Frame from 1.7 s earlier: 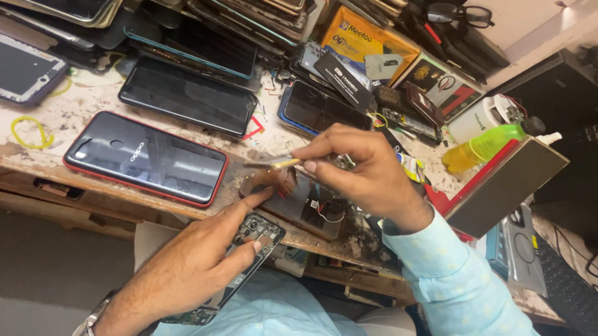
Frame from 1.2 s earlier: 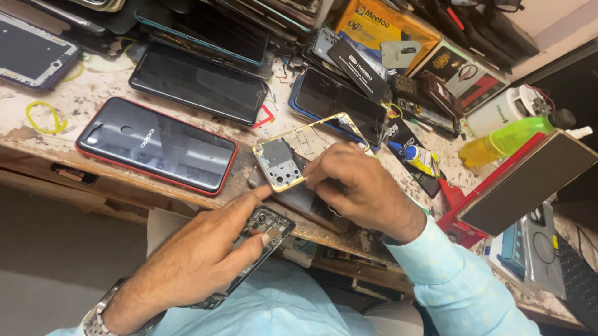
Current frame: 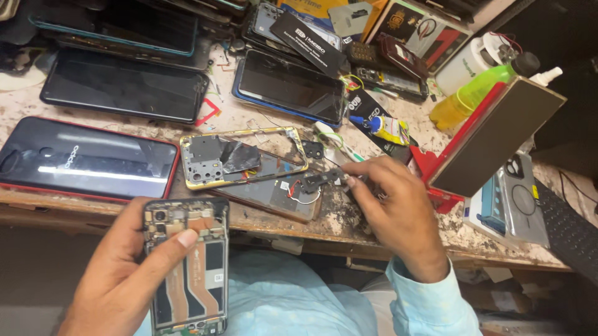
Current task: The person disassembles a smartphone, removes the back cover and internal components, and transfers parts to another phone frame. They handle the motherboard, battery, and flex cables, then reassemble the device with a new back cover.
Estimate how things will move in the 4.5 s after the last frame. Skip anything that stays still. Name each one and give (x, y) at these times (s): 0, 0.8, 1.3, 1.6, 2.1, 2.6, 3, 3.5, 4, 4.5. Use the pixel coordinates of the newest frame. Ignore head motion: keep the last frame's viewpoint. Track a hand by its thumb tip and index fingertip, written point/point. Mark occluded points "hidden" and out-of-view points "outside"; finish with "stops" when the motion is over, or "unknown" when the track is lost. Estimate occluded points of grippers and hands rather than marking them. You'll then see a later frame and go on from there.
opened smartphone with orange flex cables: (187, 269) (192, 262) (194, 264) (196, 262) (196, 262) (195, 261) (201, 259) (209, 265) (222, 268) (220, 242)
small black speaker module: (322, 179) (319, 186) (317, 186) (310, 188) (288, 203) (290, 189) (284, 190) (286, 178) (291, 171) (282, 175)
left hand: (185, 239)/(189, 204) (185, 227)/(189, 203) (186, 229)/(189, 207) (189, 227)/(192, 208) (189, 228)/(193, 207) (188, 227)/(191, 208) (193, 226)/(198, 199) (209, 221)/(208, 185) (230, 220)/(246, 211) (247, 196)/(254, 183)
right hand: (353, 182)/(348, 168) (333, 190)/(338, 178) (334, 194)/(339, 193) (330, 199)/(337, 197) (304, 210)/(299, 197) (329, 173)/(324, 162) (296, 203)/(294, 184) (300, 179)/(298, 170) (307, 174)/(302, 165) (302, 173)/(299, 155)

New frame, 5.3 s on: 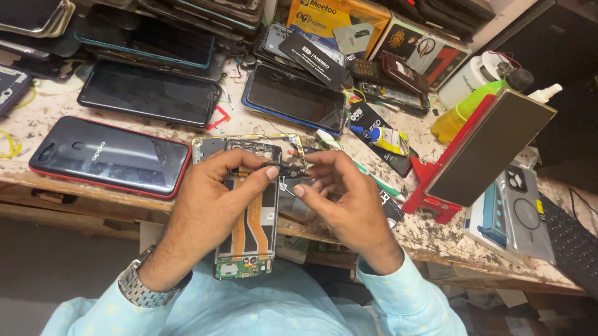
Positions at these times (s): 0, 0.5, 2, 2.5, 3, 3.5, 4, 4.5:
opened smartphone with orange flex cables: (249, 211) (246, 218) (260, 259) (256, 258) (248, 257) (242, 250) stops
small black speaker module: (288, 172) (291, 177) (295, 187) (303, 198) (289, 197) (286, 194) stops
left hand: (271, 175)/(267, 173) (275, 189)/(275, 172) (283, 217)/(289, 211) (279, 217)/(280, 217) (270, 215)/(268, 218) (260, 210)/(260, 210) stops
right hand: (299, 190)/(309, 161) (313, 186)/(313, 176) (302, 221)/(297, 203) (313, 209)/(328, 195) (305, 186)/(296, 176) (314, 180)/(301, 173) (312, 185)/(304, 182) (313, 184)/(304, 181)

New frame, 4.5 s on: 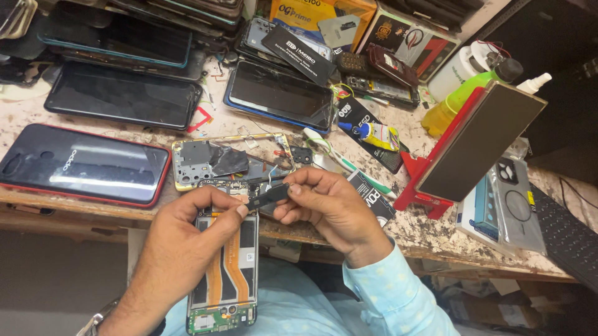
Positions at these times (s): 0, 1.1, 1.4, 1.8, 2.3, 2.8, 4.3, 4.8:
opened smartphone with orange flex cables: (224, 259) (210, 254) (206, 255) (208, 256) (212, 252) (217, 252) (231, 227) (237, 221)
small black speaker module: (269, 197) (254, 190) (253, 194) (260, 196) (269, 201) (261, 200) (274, 191) (275, 186)
left hand: (240, 215)/(240, 214) (224, 208)/(228, 206) (224, 210)/(225, 210) (227, 217)/(229, 209) (237, 219)/(236, 205) (240, 213)/(238, 204) (257, 211)/(255, 198) (262, 206)/(259, 188)
right hand: (298, 188)/(289, 185) (298, 193)/(293, 187) (283, 194)/(279, 184) (299, 173)/(292, 167) (300, 189)/(291, 185) (289, 198)/(284, 186) (295, 192)/(287, 180) (295, 189)/(283, 174)

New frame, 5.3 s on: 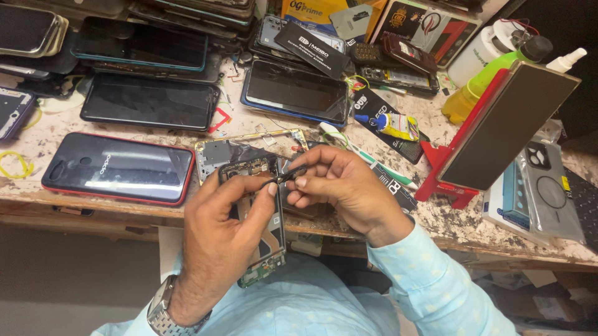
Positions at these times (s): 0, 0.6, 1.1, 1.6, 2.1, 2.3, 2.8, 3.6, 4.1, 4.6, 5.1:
opened smartphone with orange flex cables: (254, 220) (246, 232) (251, 234) (261, 233) (238, 191) (235, 186) (234, 185) (237, 186) (227, 176) (249, 181) (271, 265)
small black speaker module: (289, 175) (267, 172) (278, 180) (290, 179) (341, 198) (344, 206) (305, 223) (293, 225) (284, 244) hidden hidden
left hand: (269, 190)/(267, 179) (243, 188)/(248, 188) (256, 196)/(260, 196) (265, 198)/(264, 179) (225, 188)/(213, 142) (223, 185)/(211, 140) (224, 185)/(212, 137) (225, 186)/(212, 137) (211, 178)/(182, 130) (213, 197)/(129, 147) (291, 233)/(280, 220)
right hand: (304, 180)/(296, 168) (303, 193)/(299, 182) (304, 175)/(293, 171) (329, 178)/(311, 170) (344, 208)/(345, 199) (344, 211)/(348, 200) (313, 223)/(324, 193) (300, 224)/(314, 193) (292, 243)/(295, 233) (314, 227)/(305, 219) (321, 226)/(322, 226)

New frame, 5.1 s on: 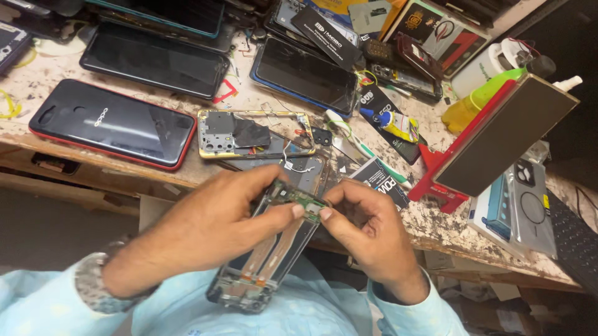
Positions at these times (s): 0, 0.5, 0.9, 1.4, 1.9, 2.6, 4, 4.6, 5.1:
opened smartphone with orange flex cables: (268, 245) (273, 244) (282, 232) (289, 225) (288, 232) (284, 241) (281, 242) (281, 244) (282, 251)
small black speaker module: hidden hidden hidden hidden hidden hidden (332, 185) (343, 178) (343, 181)
left hand: (295, 215)/(282, 202) (295, 199)/(287, 191) (282, 198)/(284, 185) (290, 211)/(294, 202) (284, 208)/(297, 201) (280, 199)/(288, 195) (268, 189)/(283, 186) (266, 186)/(284, 185) (269, 189)/(281, 172)
right hand: (323, 212)/(323, 213) (312, 210)/(309, 210) (318, 210)/(314, 208) (307, 214)/(311, 204) (312, 207)/(311, 201) (306, 200)/(307, 195) (342, 196)/(342, 165) (353, 195)/(353, 167) (354, 198)/(347, 173)

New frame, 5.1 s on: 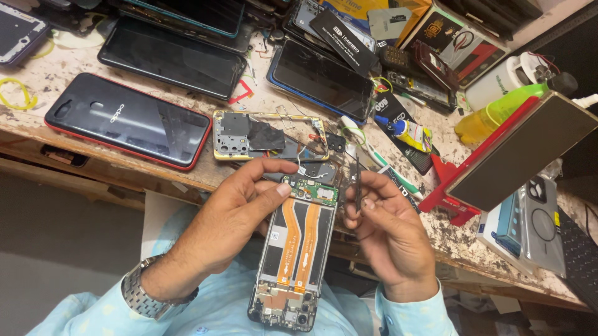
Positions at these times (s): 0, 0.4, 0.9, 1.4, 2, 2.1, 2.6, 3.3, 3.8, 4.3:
small black speaker module: (358, 185) (358, 185) (360, 185) (361, 185) (381, 186) (390, 194) (385, 199) (313, 204) (306, 204) (306, 203)
left hand: (284, 189)/(297, 173) (285, 190)/(297, 172) (287, 193)/(300, 175) (288, 201)/(300, 177) (286, 199)/(298, 176) (287, 199)/(298, 176) (281, 203)/(291, 179) (283, 207)/(296, 182) (286, 209)/(300, 183) (288, 209)/(298, 183)
right hand: (369, 203)/(362, 176) (369, 203)/(361, 177) (371, 203)/(366, 179) (368, 207)/(366, 180) (381, 205)/(378, 180) (388, 206)/(386, 185) (391, 221)/(377, 189) (330, 226)/(335, 213) (323, 221)/(326, 206) (321, 223)/(323, 205)

